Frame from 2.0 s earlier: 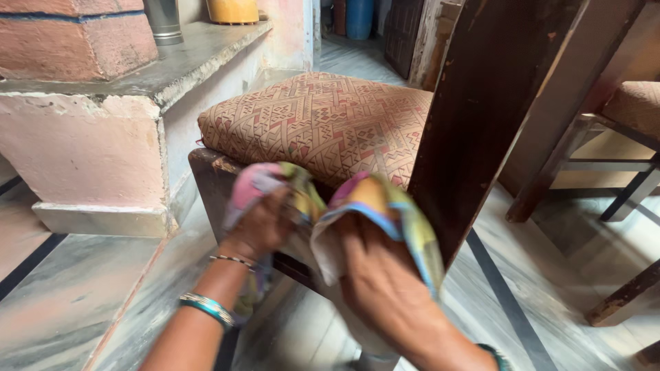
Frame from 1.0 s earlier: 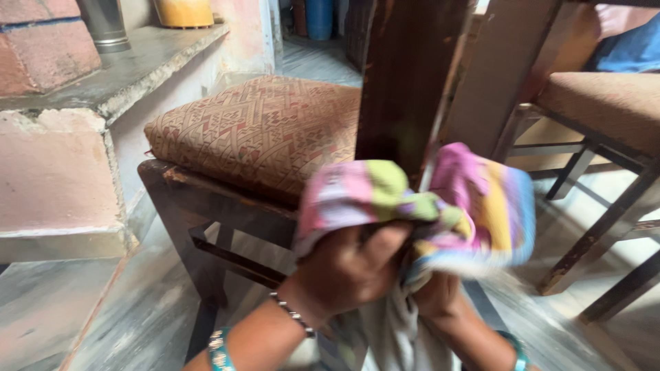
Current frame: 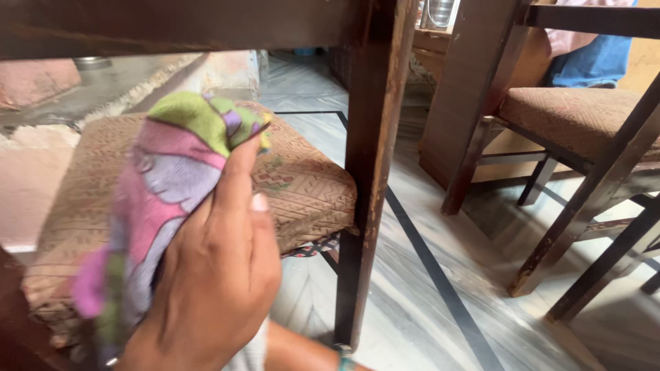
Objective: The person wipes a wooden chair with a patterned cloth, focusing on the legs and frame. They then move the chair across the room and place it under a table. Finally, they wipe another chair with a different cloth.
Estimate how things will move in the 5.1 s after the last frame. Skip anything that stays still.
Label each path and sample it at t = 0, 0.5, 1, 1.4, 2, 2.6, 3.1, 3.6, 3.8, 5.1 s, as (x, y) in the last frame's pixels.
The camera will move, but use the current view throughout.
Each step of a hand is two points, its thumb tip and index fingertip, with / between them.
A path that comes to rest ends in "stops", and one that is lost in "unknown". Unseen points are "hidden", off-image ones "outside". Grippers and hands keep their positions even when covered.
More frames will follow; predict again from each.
multicoloured patterned cloth: (175, 185) (381, 71) (341, 154) (363, 279) (395, 344) outside (365, 364) (373, 323) (385, 292) (203, 88)
left hand: (261, 205)/(252, 134) (373, 44)/outside (349, 155)/(342, 118) (391, 286)/(383, 254) (411, 346)/(400, 319) outside/(408, 370) outside/(383, 367) (375, 329)/(374, 320) (381, 287)/(370, 272) (138, 13)/outside
right hand: (379, 183)/(389, 163) outside (362, 144)/(368, 118) (368, 271)/(373, 244) (400, 348)/(409, 324) outside outside (386, 333)/(383, 325) (396, 298)/(395, 296) (222, 79)/(227, 25)

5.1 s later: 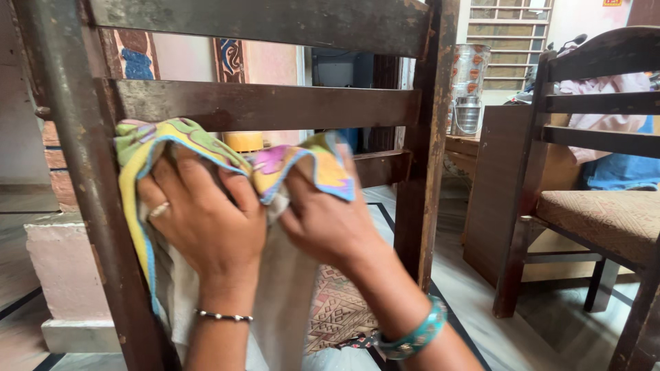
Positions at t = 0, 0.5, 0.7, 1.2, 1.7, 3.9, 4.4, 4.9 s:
multicoloured patterned cloth: (263, 206) (370, 201) (362, 200) (302, 218) (225, 216) hidden hidden hidden
wooden chair with patterned seat: (330, 289) (330, 289) (330, 289) (330, 289) (330, 289) (330, 289) (330, 289) (395, 302)
left hand: (229, 167)/(182, 144) (358, 205)/(345, 172) (351, 205)/(341, 168) (261, 189)/(221, 159) (171, 196)/(153, 158) outside outside/(659, 81) (385, 169)/(365, 160)
right hand: (275, 199)/(281, 163) (371, 194)/(390, 161) (361, 210)/(372, 176) (322, 235)/(333, 207) (233, 246)/(230, 202) unknown

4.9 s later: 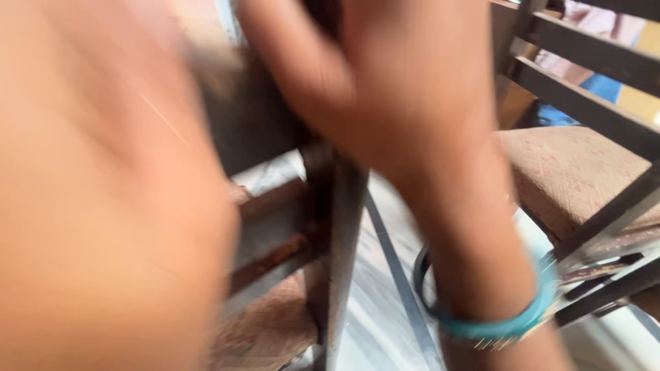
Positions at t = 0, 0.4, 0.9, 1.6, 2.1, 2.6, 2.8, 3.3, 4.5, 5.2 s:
wooden chair with patterned seat: (273, 299) (197, 274) (214, 304) (223, 325) (196, 338) (130, 370) outside outside outside outside
left hand: (209, 170)/(173, 145) (258, 274)/(242, 251) (172, 359)/(139, 354) outside outside outside outside outside outside outside
right hand: (265, 21)/(306, 58) (271, 215)/(293, 225) (246, 297)/(268, 253) (302, 345)/(296, 313) (269, 361)/(274, 327) outside/(228, 365) (223, 366)/(212, 356) outside (113, 358)/(97, 330) outside

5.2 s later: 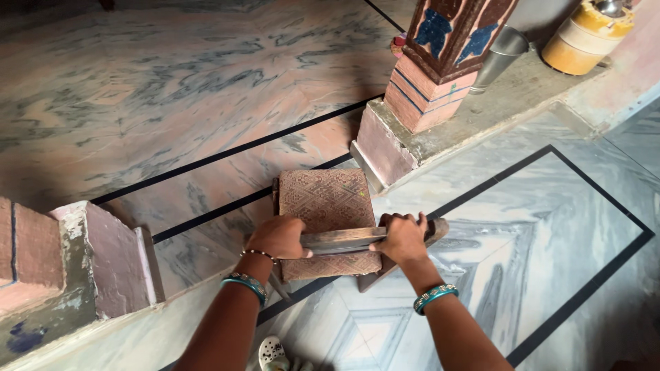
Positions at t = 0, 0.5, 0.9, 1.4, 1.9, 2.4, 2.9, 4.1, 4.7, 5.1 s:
wooden chair with patterned seat: (330, 225) (306, 226) (290, 228) (286, 224) (287, 221) (273, 214) (253, 197) (304, 178) (288, 148) (280, 125)
left hand: (310, 258)/(297, 240) (266, 259)/(260, 235) (237, 257)/(227, 238) (235, 252)/(224, 235) (242, 248)/(225, 230) (216, 246)/(201, 223) (212, 260)/(194, 252) (295, 196)/(272, 186) (277, 158)/(263, 148) (269, 129)/(258, 119)
right hand: (371, 250)/(381, 228) (333, 260)/(345, 240) (303, 264)/(323, 247) (301, 257)/(317, 236) (303, 250)/(314, 231) (275, 241)/(286, 218) (266, 228)/(261, 205) (341, 195)/(350, 178) (323, 162)/(334, 148) (314, 137)/(323, 121)

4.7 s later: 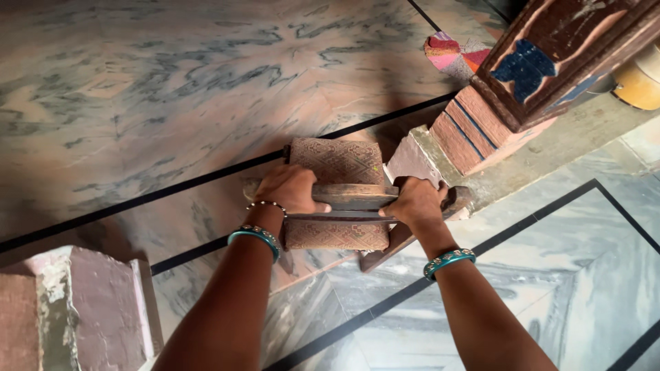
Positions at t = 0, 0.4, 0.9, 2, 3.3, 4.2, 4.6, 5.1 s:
wooden chair with patterned seat: (338, 193) (326, 153) (316, 109) (306, 78) stops
left hand: (326, 213)/(306, 192) (315, 164)/(300, 144) (303, 118)/(288, 102) (286, 91)/(267, 84) (292, 88)/(265, 83) stops
right hand: (381, 215)/(395, 195) (368, 174)/(380, 151) (354, 132)/(375, 113) (331, 95)/(337, 88) (332, 88)/(338, 78) stops

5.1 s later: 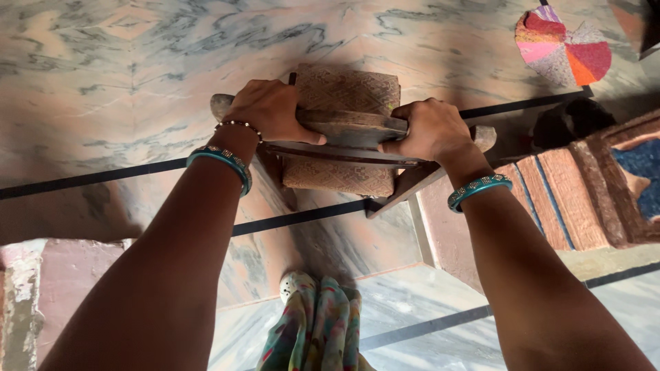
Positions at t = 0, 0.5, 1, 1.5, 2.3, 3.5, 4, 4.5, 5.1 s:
wooden chair with patterned seat: (343, 132) (344, 130) (340, 130) (332, 122) (319, 121) (329, 119) stops
right hand: (382, 153)/(395, 121) (381, 152)/(393, 123) (380, 152)/(401, 131) (381, 153)/(393, 134) (375, 151)/(392, 126) (375, 148)/(390, 131) (373, 146)/(389, 130) stops

